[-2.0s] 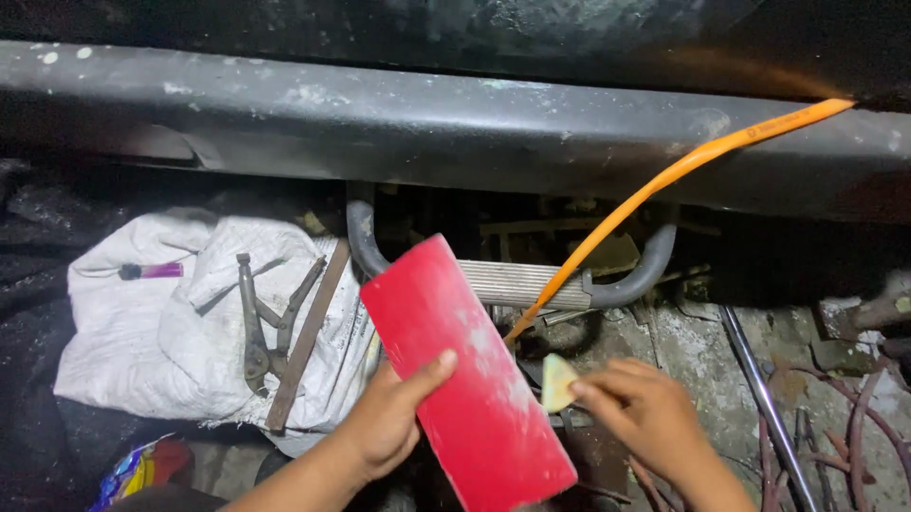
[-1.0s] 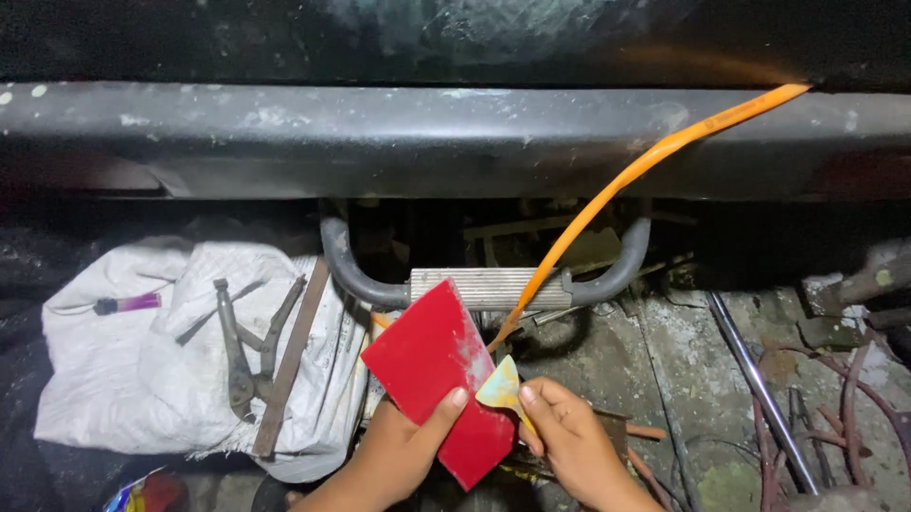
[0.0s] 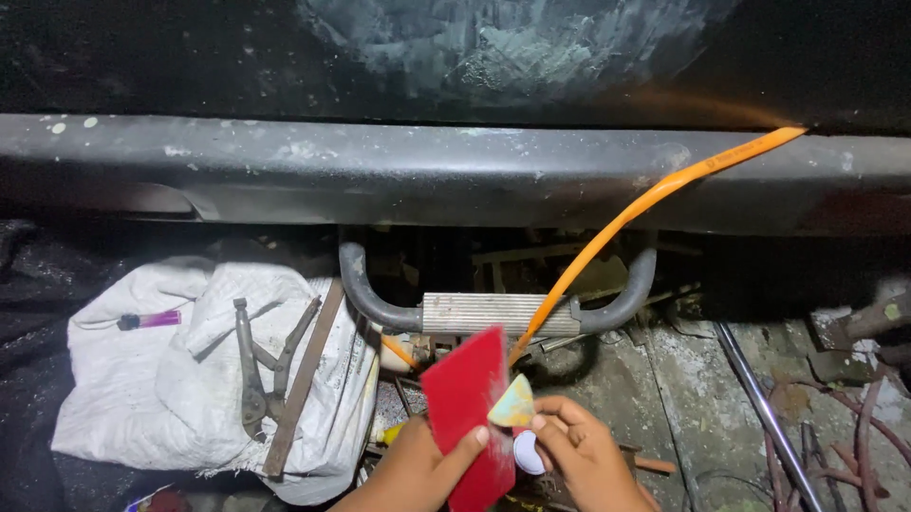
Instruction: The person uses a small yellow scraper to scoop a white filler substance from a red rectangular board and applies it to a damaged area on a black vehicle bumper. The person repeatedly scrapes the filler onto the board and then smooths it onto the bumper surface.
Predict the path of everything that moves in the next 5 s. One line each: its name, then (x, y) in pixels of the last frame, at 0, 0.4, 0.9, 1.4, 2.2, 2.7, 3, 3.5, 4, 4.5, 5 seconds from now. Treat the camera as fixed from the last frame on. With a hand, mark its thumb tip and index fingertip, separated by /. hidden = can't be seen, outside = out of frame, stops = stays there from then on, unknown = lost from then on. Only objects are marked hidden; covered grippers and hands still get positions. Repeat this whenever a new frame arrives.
red rectangular board: (468, 420) (452, 397) (436, 369) (411, 302) (395, 288) (390, 295) (398, 302) (390, 300) (379, 314) (382, 306) (381, 319)
small yellow scraper: (515, 407) (521, 403) (566, 345) (590, 204) (594, 77) (543, 63) (514, 56) (503, 54) (537, 24) (535, 82) (516, 28)
left hand: (482, 432)/(482, 439) (462, 399)/(470, 410) (445, 365)/(449, 360) (417, 305)/(414, 289) (412, 286)/(394, 274) (404, 293)/(388, 288) (413, 301)/(398, 292) (400, 299)/(397, 288) (391, 315)/(390, 306) (394, 309)/(388, 298) (389, 320)/(395, 310)
right hand: (535, 417)/(525, 417) (538, 417)/(529, 424) (582, 366)/(573, 354) (600, 223)/(591, 231) (589, 86)/(618, 132) (551, 78)/(583, 120) (520, 67)/(546, 120) (504, 61)/(480, 103) (538, 39)/(501, 62) (543, 92)/(577, 132) (523, 40)/(494, 85)

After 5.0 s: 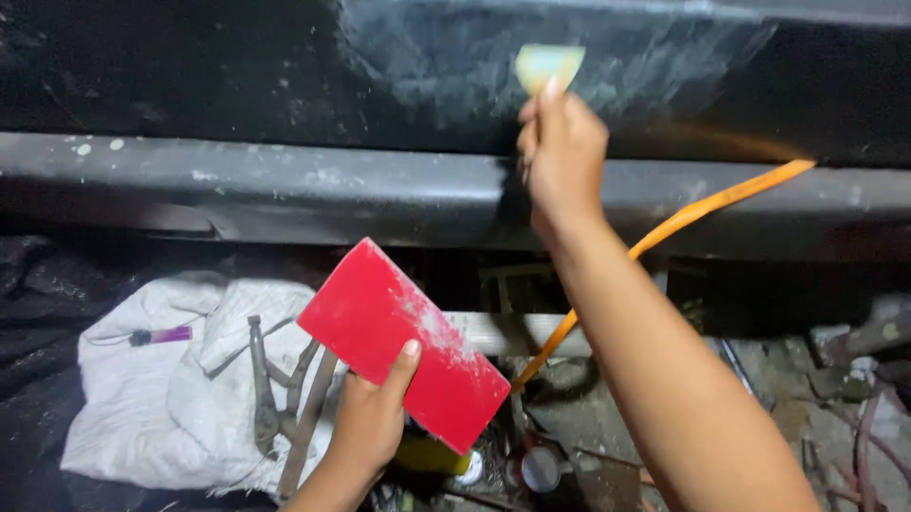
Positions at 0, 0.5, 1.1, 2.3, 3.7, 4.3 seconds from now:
red rectangular board: (404, 344) (403, 365) (480, 465) (474, 508) (455, 506) (444, 466)
small yellow scraper: (549, 70) (510, 255) (520, 451) (533, 469) (501, 495) (500, 498)
left hand: (413, 346)/(417, 335) (409, 366)/(416, 358) (487, 455)/(494, 437) outside/(481, 507) (472, 503)/(466, 505) (466, 499)/(449, 481)
right hand: (557, 82)/(524, 122) (528, 280)/(503, 298) (547, 487)/(530, 453) (556, 504)/(542, 462) outside/(508, 505) outside/(505, 504)

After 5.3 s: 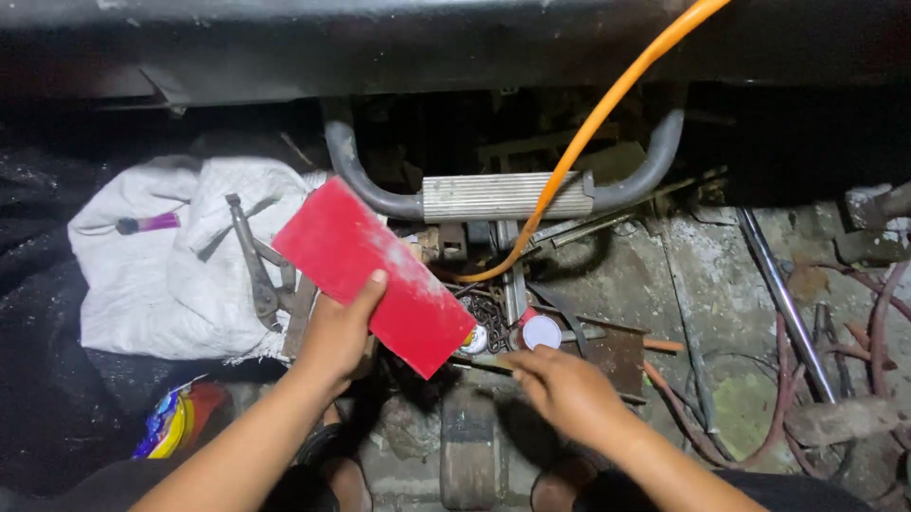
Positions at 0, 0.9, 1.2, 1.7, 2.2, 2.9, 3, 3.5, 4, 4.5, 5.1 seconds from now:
red rectangular board: (373, 276) (452, 360) (437, 341) (435, 318) (468, 342) (407, 302) (406, 296) (465, 341) (433, 332) (427, 307) (449, 350)
small yellow scraper: (491, 363) (523, 304) (481, 342) (498, 352) (509, 338) (513, 335) (520, 332) (504, 334) (487, 342) (492, 352) (502, 325)
left hand: (378, 273)/(384, 268) (460, 362)/(454, 376) (446, 335)/(448, 352) (449, 335)/(449, 348) (452, 376)/(481, 329) (415, 304)/(420, 307) (419, 305)/(424, 310) (451, 374)/(468, 347) (443, 332)/(448, 341) (441, 330)/(440, 319) (460, 345)/(463, 353)
right hand: (519, 377)/(500, 358) (541, 326)/(526, 305) (515, 373)/(491, 340) (510, 369)/(492, 359) (526, 359)/(502, 346) (550, 359)/(513, 335) (548, 350)/(532, 329) (528, 350)/(505, 342) (521, 376)/(498, 341) (513, 365)/(496, 358) (530, 354)/(515, 319)

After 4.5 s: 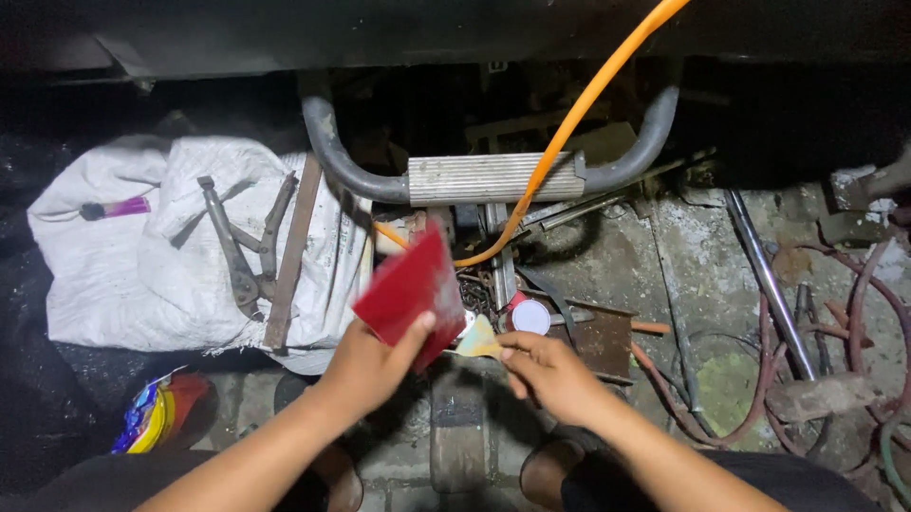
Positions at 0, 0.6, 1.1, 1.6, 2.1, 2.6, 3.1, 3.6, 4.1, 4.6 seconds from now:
red rectangular board: (414, 294) (437, 338) (393, 282) (450, 315) (432, 334) (417, 295) (436, 340) (399, 286) (472, 338) (424, 315)
small yellow scraper: (481, 340) (492, 312) (506, 341) (479, 346) (478, 324) (490, 329) (501, 293) (501, 323) (499, 339) (476, 326)
left hand: (429, 318)/(427, 306) (448, 334)/(451, 341) (407, 292)/(412, 301) (450, 348)/(445, 349) (444, 332)/(449, 348) (433, 317)/(434, 313) (448, 342)/(443, 362) (415, 301)/(420, 304) (425, 384)/(470, 315) (429, 309)/(431, 344)
right hand: (502, 353)/(485, 346) (520, 342)/(505, 307) (530, 354)/(522, 347) (497, 357)/(482, 351) (508, 354)/(487, 326) (511, 342)/(501, 329) (530, 321)/(513, 294) (525, 340)/(511, 323) (508, 351)/(489, 330) (509, 362)/(485, 326)

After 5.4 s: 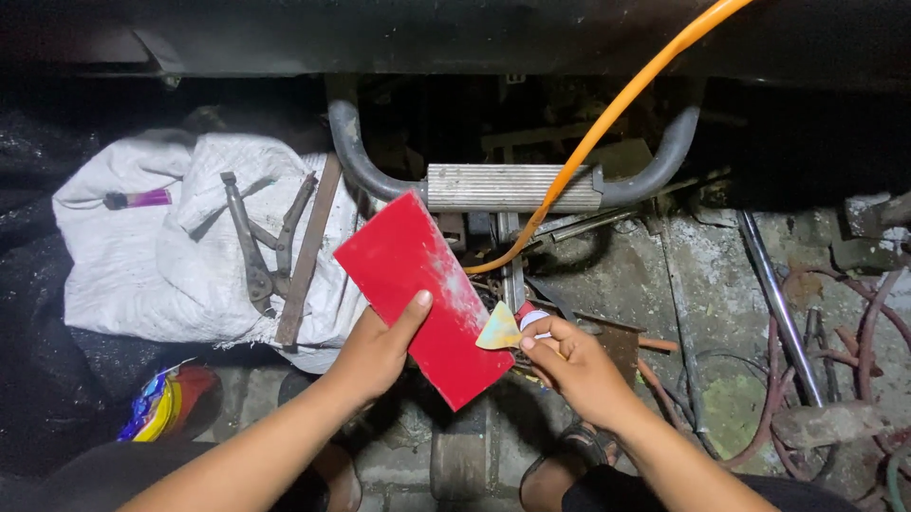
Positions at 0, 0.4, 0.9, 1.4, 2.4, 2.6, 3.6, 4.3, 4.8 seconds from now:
red rectangular board: (423, 299) (447, 339) (430, 312) (431, 321) (443, 336) (421, 307) (451, 362) (413, 289) (484, 335)
small yellow scraper: (503, 331) (495, 340) (507, 328) (496, 345) (495, 318) (533, 303) (510, 302) (513, 326) (509, 347)
left hand: (423, 295)/(434, 308) (447, 328)/(458, 350) (432, 307)/(440, 328) (437, 319)/(441, 320) (436, 313)/(440, 296) (420, 295)/(423, 290) (460, 352)/(462, 358) (425, 298)/(428, 322) (438, 376)/(479, 312)
right hand: (524, 342)/(523, 348) (516, 351)/(514, 354) (529, 340)/(522, 344) (517, 351)/(519, 365) (531, 349)/(509, 317) (562, 328)/(543, 298) (530, 327)/(520, 304) (539, 346)/(530, 331) (516, 356)/(492, 339)

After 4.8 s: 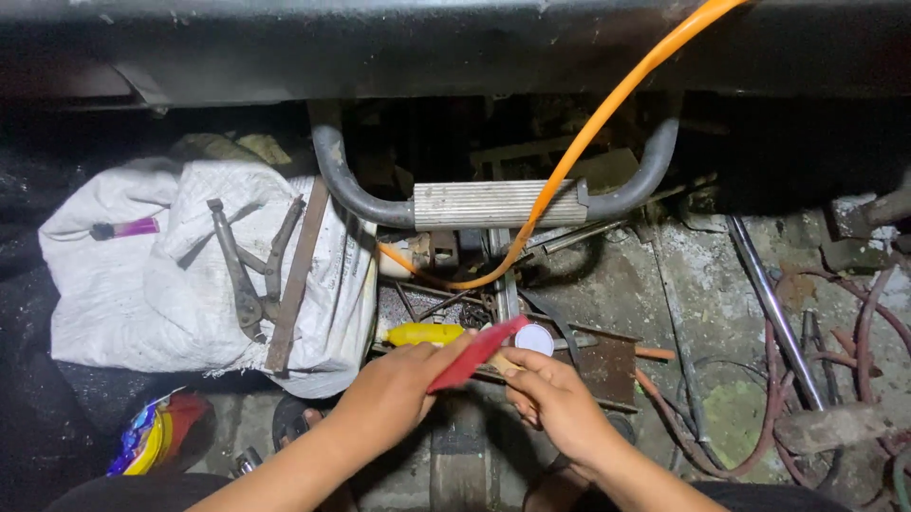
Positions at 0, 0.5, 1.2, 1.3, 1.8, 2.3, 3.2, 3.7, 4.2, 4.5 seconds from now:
red rectangular board: (477, 353) (433, 341) (411, 310) (416, 316) (459, 390) (410, 315) (454, 364) (415, 317) (453, 365) (430, 339)
small yellow scraper: (503, 364) (502, 331) (496, 347) (494, 349) (499, 326) (479, 343) (505, 315) (501, 338) (508, 321) (510, 327)
left hand: (431, 396)/(471, 329) (436, 337)/(442, 350) (421, 319)/(429, 344) (424, 325)/(437, 340) (465, 385)/(468, 397) (415, 314)/(427, 323) (460, 372)/(466, 376) (420, 322)/(428, 322) (459, 370)/(466, 382) (434, 340)/(445, 346)
right hand: (509, 373)/(485, 357) (520, 361)/(508, 331) (517, 359)/(506, 359) (515, 360)/(503, 367) (521, 340)/(512, 340) (511, 373)/(490, 346) (532, 338)/(513, 311) (521, 349)/(511, 344) (528, 336)/(516, 332) (529, 341)/(519, 336)

